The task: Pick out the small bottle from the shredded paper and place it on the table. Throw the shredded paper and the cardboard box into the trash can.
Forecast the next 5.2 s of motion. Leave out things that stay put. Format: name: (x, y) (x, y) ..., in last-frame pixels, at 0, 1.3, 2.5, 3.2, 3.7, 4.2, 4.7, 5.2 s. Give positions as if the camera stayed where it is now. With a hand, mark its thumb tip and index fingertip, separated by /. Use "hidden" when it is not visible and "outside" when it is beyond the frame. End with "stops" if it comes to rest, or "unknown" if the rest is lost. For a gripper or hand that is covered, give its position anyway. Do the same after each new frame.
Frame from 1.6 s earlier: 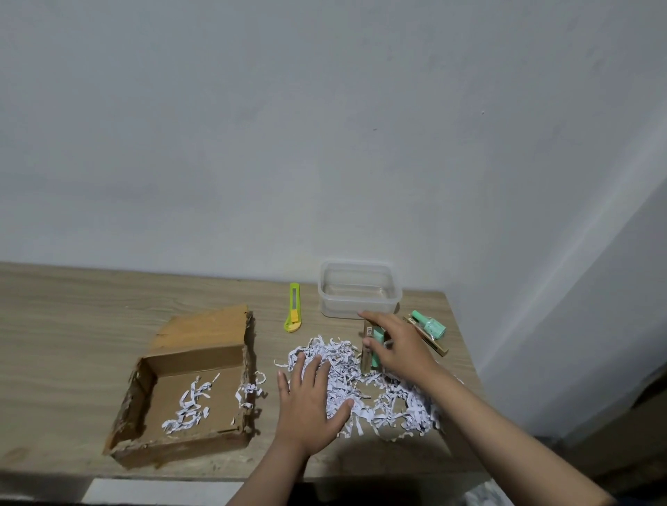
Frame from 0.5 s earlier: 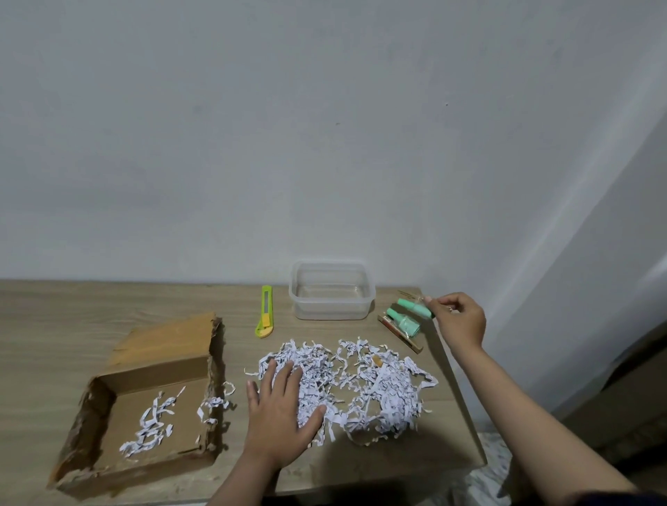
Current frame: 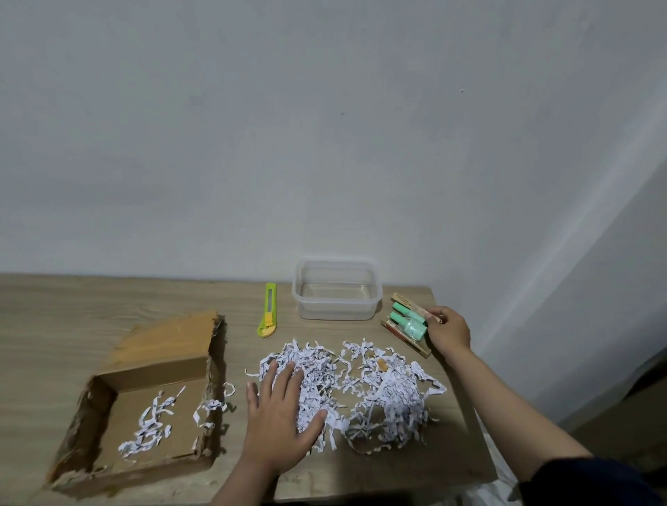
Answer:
pile of white shredded paper: (349, 392) (342, 381) (337, 442) outside outside outside outside outside
left hand: (325, 409)/(305, 372) (330, 376)/(328, 352) (306, 498)/(317, 470) outside outside outside outside (316, 414)/(333, 406)
right hand: (429, 313)/(423, 311) (345, 376)/(347, 357) (337, 491)/(330, 465) outside outside outside outside (363, 436)/(358, 426)

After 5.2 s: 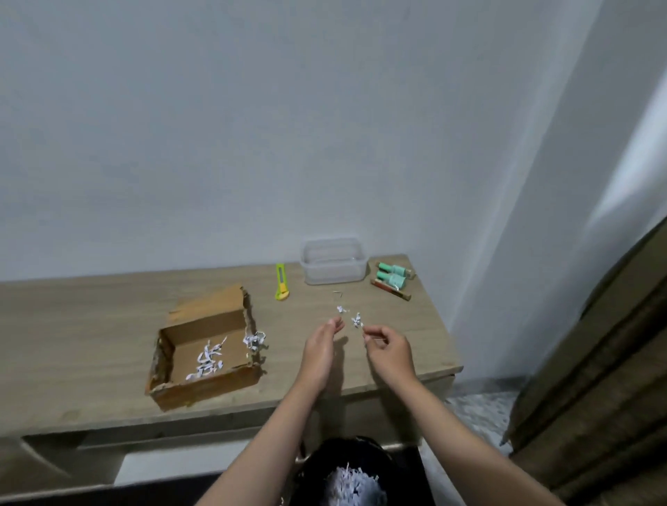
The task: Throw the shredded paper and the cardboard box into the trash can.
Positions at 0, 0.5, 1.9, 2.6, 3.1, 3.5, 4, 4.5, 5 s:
small white paper scraps: (351, 316) (346, 311) (365, 392) (371, 406) hidden hidden hidden hidden hidden
small tangle of paper strips: (254, 340) (254, 340) (254, 340) (254, 340) (254, 340) (256, 341) (234, 341) (229, 346) (235, 351)
left hand: (331, 323)/(342, 322) (339, 336)/(331, 323) (318, 372)/(316, 351) (318, 374)/(316, 353) (293, 354)/(293, 344) (197, 356)/(163, 337) (196, 374)/(172, 335) (176, 372)/(156, 335) (175, 371)/(154, 334)
right hand: (365, 339)/(361, 331) (336, 317)/(343, 291) (349, 386)/(363, 401) (347, 407)/(362, 415) (326, 347)/(325, 353) (253, 332)/(261, 328) (227, 341)/(225, 334) (260, 339)/(255, 328) (252, 341)/(251, 339)

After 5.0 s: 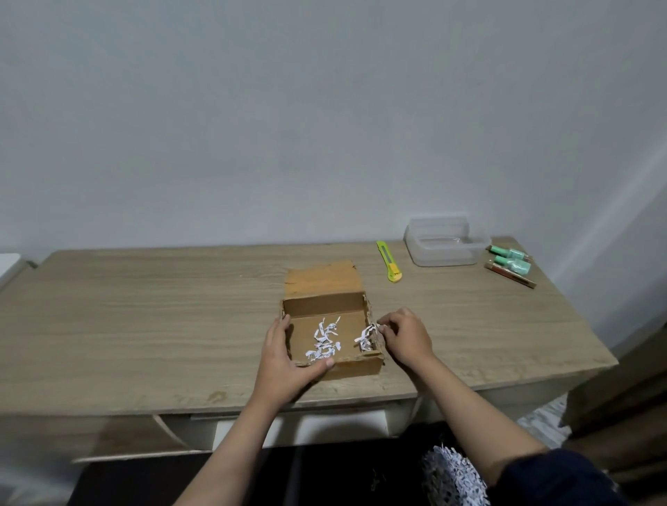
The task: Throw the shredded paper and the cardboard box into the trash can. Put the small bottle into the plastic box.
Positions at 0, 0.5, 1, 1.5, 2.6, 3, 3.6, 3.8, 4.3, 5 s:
brown cardboard box: (329, 332) (331, 331) (335, 330) (336, 326) (332, 330) (406, 345) (456, 433) (449, 429) (436, 459) (436, 459)
left hand: (332, 361)/(287, 317) (332, 362)/(289, 315) (334, 361)/(286, 308) (334, 364)/(291, 311) (310, 367)/(290, 326) (438, 424)/(404, 370) outside/(488, 464) outside/(473, 433) (504, 414)/(484, 381) (476, 307)/(450, 286)
right hand: (380, 327)/(377, 325) (374, 313)/(369, 312) (365, 284)/(370, 276) (356, 296)/(355, 282) (365, 371)/(367, 313) (498, 425)/(488, 348) outside/(583, 451) outside/(564, 432) (544, 395)/(543, 368) (535, 294)/(538, 273)

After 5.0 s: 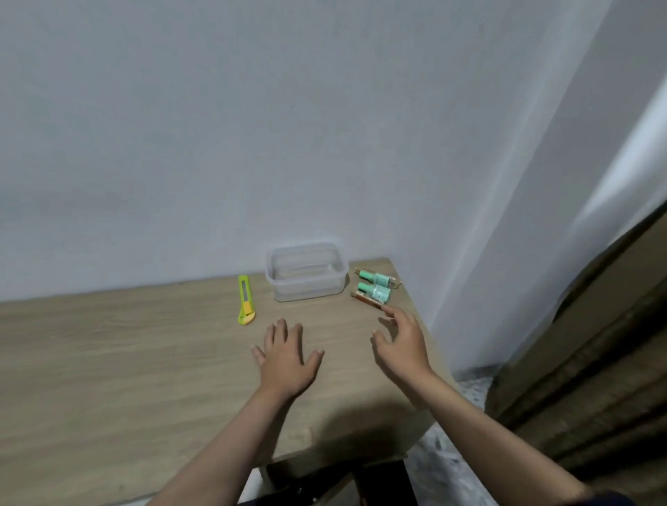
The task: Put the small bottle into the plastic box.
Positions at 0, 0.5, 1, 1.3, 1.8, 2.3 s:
small green bottle in cardboard packaging: (377, 279) (370, 276) (371, 277) (343, 234) (291, 263) (297, 268)
small green bottle in cardboard packaging: (373, 295) (371, 292) (371, 288) (349, 246) (297, 271) (299, 279)
left hand: (321, 348)/(301, 325) (337, 338)/(313, 310) stops
right hand: (375, 330)/(381, 305) (362, 304)/(367, 264) (364, 296)/(367, 267) (337, 255)/(339, 224) (296, 280)/(285, 259) (296, 275)/(291, 262)

